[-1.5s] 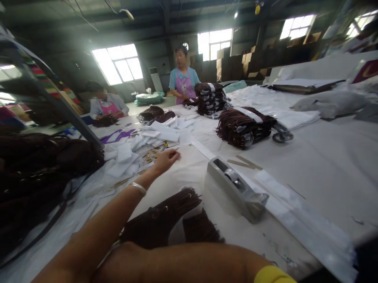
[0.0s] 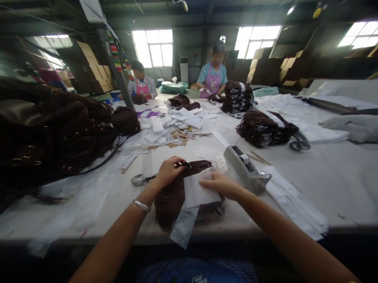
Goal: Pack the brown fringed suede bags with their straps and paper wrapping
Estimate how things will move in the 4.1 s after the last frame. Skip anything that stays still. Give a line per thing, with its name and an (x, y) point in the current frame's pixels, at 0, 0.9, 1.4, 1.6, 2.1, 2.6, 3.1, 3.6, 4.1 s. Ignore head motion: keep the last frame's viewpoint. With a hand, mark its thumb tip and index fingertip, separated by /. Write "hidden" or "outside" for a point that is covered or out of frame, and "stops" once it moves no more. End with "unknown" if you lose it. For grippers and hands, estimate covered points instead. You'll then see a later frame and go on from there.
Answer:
small white wrapping paper sheet: (200, 189) (193, 188) (191, 196) (185, 194) (185, 194) (184, 196) (176, 196) (175, 197) (179, 190)
left hand: (186, 167)/(187, 164) (180, 183)/(182, 178) (178, 179)/(171, 196) (175, 178)/(170, 194) (186, 183)/(183, 183) (185, 185)/(183, 185) (176, 184)/(175, 183) (174, 191)/(177, 187) (179, 200)/(182, 188)
right hand: (198, 182)/(199, 185) (187, 176)/(187, 178) (186, 181)/(184, 186) unknown

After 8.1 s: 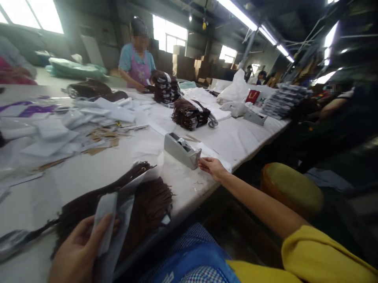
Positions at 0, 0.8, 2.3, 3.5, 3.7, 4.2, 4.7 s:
small white wrapping paper sheet: hidden (100, 222) (104, 222) (104, 223) (105, 223) (95, 229) (101, 223)
right hand: (197, 158)/(200, 160) (99, 205)/(112, 207) (186, 146)/(186, 143) (197, 160)/(199, 160) (183, 169)/(184, 171) (96, 223)/(91, 208) (105, 222)/(100, 199)

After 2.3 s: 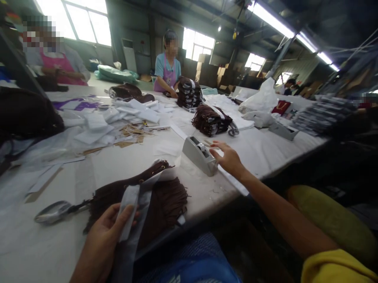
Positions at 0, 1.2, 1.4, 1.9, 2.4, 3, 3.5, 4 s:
left hand: (135, 206)/(133, 206) (135, 209)/(133, 205) (136, 209)/(133, 204) (130, 210)/(133, 201) (132, 212)/(133, 205) (129, 213)/(132, 203) (129, 213)/(126, 196) (128, 200)/(125, 188)
right hand: (208, 151)/(207, 148) (215, 167)/(218, 168) (202, 174)/(202, 176) (125, 209)/(121, 195) (130, 209)/(128, 187) (139, 204)/(125, 184) (139, 203)/(130, 176) (159, 191)/(149, 190)

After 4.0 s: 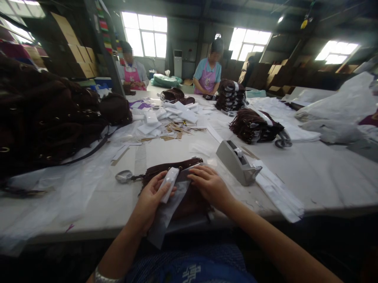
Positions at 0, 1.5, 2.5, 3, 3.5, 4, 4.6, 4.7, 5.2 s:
small white wrapping paper sheet: (169, 184) (179, 176) stops
long translucent paper strip: (179, 191) hidden (193, 177) (193, 186) (192, 210) (194, 197) (200, 200) (201, 194) (199, 196)
left hand: (172, 180)/(169, 172) (193, 231)/(194, 198) (175, 188)/(169, 178) (179, 188)/(181, 190) (180, 189)/(186, 183) (182, 187)/(184, 189) (183, 186)/(185, 188) (182, 184)/(187, 182) (184, 187)/(189, 183)

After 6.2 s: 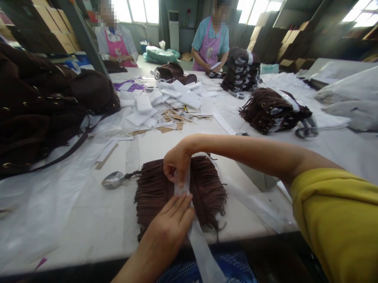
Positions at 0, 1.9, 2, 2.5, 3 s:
long translucent paper strip: (196, 234) (180, 177) (180, 175) (178, 176) (178, 177)
left hand: (188, 218)/(194, 212) (187, 226)/(200, 214) stops
right hand: (184, 190)/(179, 183) (191, 150)/(188, 144) (180, 153)/(180, 134) (174, 157)/(168, 147) (174, 152)/(172, 149)

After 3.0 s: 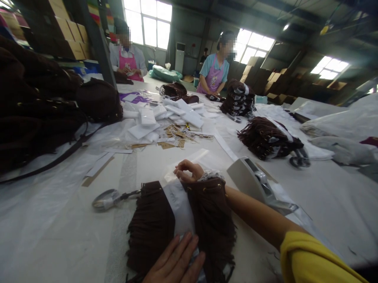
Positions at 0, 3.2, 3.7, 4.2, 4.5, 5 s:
brown fringed suede bag: (182, 230) hidden hidden (184, 221) stops
long translucent paper strip: (180, 204) hidden hidden (200, 281) (200, 269) outside

